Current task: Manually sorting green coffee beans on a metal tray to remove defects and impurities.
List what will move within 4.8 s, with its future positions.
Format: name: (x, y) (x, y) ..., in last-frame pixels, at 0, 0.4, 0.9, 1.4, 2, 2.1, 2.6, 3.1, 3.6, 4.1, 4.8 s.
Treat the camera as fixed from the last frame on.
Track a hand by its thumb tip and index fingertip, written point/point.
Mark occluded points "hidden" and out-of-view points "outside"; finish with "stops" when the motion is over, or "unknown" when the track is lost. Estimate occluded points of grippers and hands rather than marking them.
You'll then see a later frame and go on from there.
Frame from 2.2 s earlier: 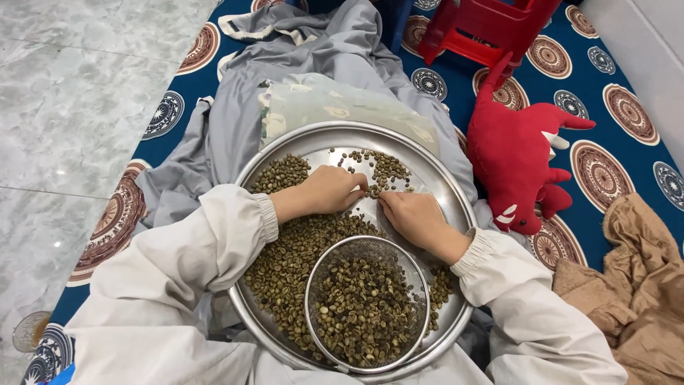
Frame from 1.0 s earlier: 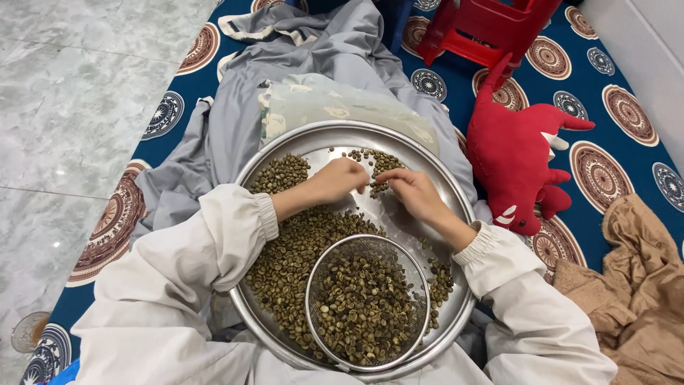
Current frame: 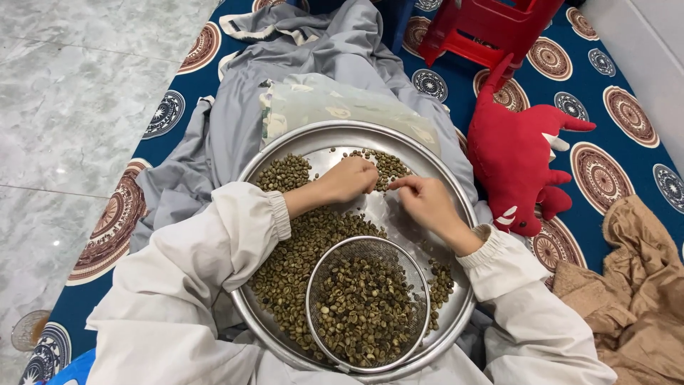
left hand: (373, 179)/(368, 194) (370, 187)/(376, 187) (366, 190)/(372, 187) (365, 185)/(365, 179) (363, 160)/(359, 161) (358, 164)/(359, 162) (364, 149)/(350, 160) (364, 170)/(367, 168) (367, 170)/(370, 170) (366, 173)/(367, 172) (363, 175)/(366, 170)
right hand: (404, 194)/(390, 190) (389, 195)/(385, 190) (407, 167)/(412, 174) (413, 174)/(402, 176) (386, 184)/(383, 180) (384, 185)/(382, 179) (398, 180)/(394, 176) (392, 177)/(389, 173) (415, 160)/(407, 165) (400, 177)/(397, 173) (405, 159)/(409, 167)

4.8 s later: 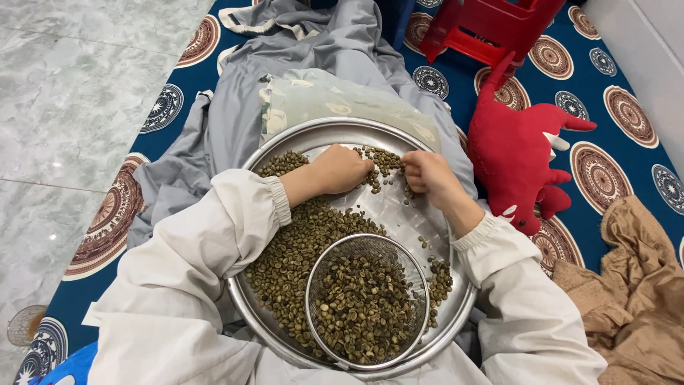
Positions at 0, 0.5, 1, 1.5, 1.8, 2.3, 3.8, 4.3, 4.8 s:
left hand: (363, 171)/(366, 167) (354, 156)/(352, 151) (352, 160)/(352, 155) (350, 133)/(349, 140) (348, 135)/(348, 145) (337, 151)/(329, 149) (331, 113)/(329, 122) (344, 121)/(335, 127) (385, 289)/(377, 298)
right hand: (406, 156)/(410, 164) (391, 155)/(393, 161) (394, 163)/(390, 157) (365, 167)/(358, 163) (365, 170)/(365, 167) (416, 129)/(407, 129) (371, 153)/(369, 149) (392, 192)/(380, 203) (422, 193)/(401, 174)

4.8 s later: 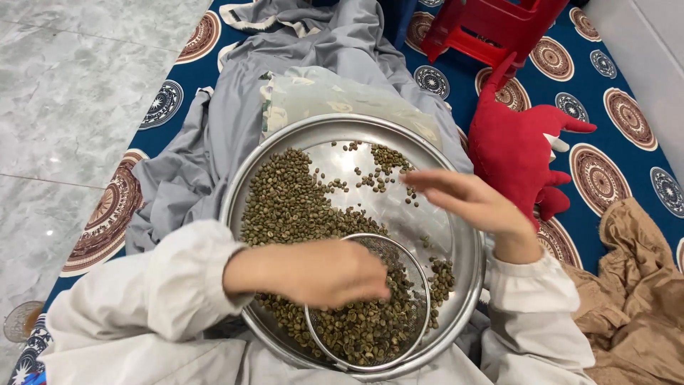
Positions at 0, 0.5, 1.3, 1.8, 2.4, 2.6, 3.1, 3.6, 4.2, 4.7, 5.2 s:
small bunch of green coffee beans: (384, 166) (381, 167) (365, 165) (359, 162) (362, 178) stops
left hand: (387, 288)/(378, 297) (344, 184)/(343, 183) (354, 181)/(350, 177) (367, 325)/(362, 308) (361, 151)/(360, 147) (365, 159)/(365, 156) (363, 165)/(362, 161) (363, 164)/(357, 157) (367, 139)/(372, 140) (356, 134)/(367, 140) (360, 133)/(364, 142)
right hand: (425, 193)/(403, 174) (393, 186)/(395, 153) (352, 181)/(361, 146) (334, 185)/(336, 144) (395, 152)/(390, 148) (382, 164)/(379, 159) (373, 169)/(374, 165) (373, 165)/(375, 162) (377, 143)/(376, 139) (379, 151)/(376, 148) (389, 155)/(386, 152)

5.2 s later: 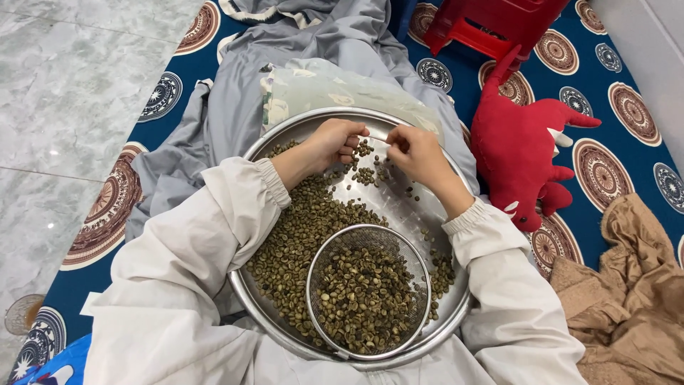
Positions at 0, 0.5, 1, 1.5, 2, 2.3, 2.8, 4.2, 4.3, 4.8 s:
left hand: (363, 126)/(367, 135) (373, 147)/(373, 156) (369, 178)/(371, 177) (366, 181)/(364, 175) (366, 169)/(366, 166) (365, 171)/(364, 168) (366, 173)/(365, 170) (361, 130)/(363, 152) (361, 130)/(362, 153) (339, 192)/(341, 191)
right hand: (392, 148)/(389, 145) (389, 178)/(384, 171) (407, 155)/(399, 156) (388, 162)/(387, 160) (396, 169)/(392, 163) (394, 166)/(393, 164) (396, 168)/(396, 166) (379, 180)/(377, 176) (382, 178)/(379, 172) (384, 170)/(386, 173)

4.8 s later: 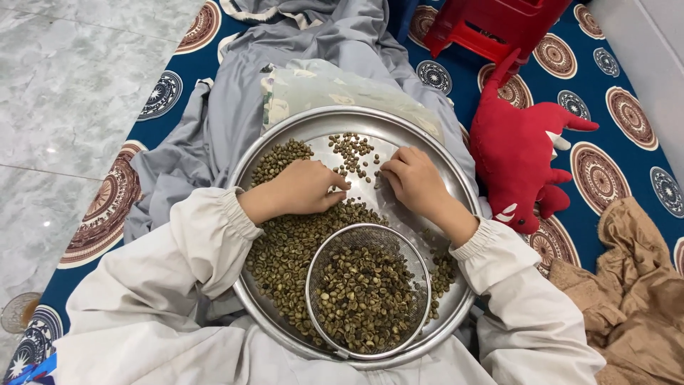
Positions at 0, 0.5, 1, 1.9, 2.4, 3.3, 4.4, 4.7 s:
left hand: (338, 190)/(340, 190) (340, 195)/(339, 191) (372, 152)/(371, 172) (367, 146)/(370, 162) (380, 148)/(386, 168) (380, 148)/(375, 167) (376, 151)/(376, 169) (372, 161)/(384, 161)
right hand: (383, 169)/(385, 172) (377, 169)/(379, 169) (370, 160)/(368, 160) (416, 164)/(416, 162) (383, 165)/(379, 157) (411, 179)/(414, 175) (413, 153)/(410, 151) (418, 165)/(419, 167)

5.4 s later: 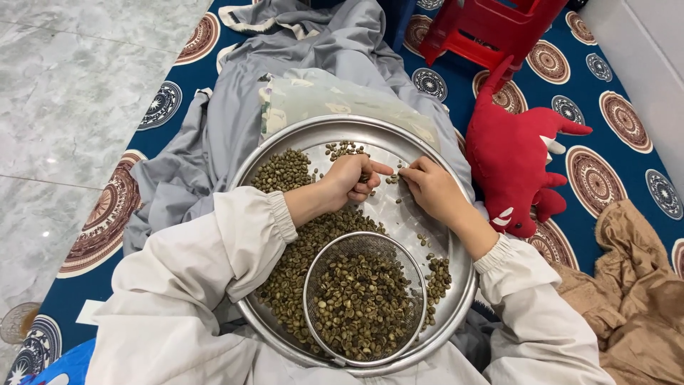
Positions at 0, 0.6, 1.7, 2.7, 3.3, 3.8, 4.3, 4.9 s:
left hand: (369, 170)/(390, 171) (372, 170)/(390, 173) (389, 277)/(402, 292) (352, 197)/(371, 204) (334, 169)/(352, 168) (333, 145)/(343, 144) (345, 140)/(347, 136) (341, 145)/(342, 143)
right hand: (408, 178)/(402, 174) (410, 176)/(409, 174) (416, 180)/(406, 162) (388, 275)/(374, 275) (380, 286)/(376, 281) (389, 284)/(361, 269) (364, 152)/(363, 152) (360, 152)/(363, 151)

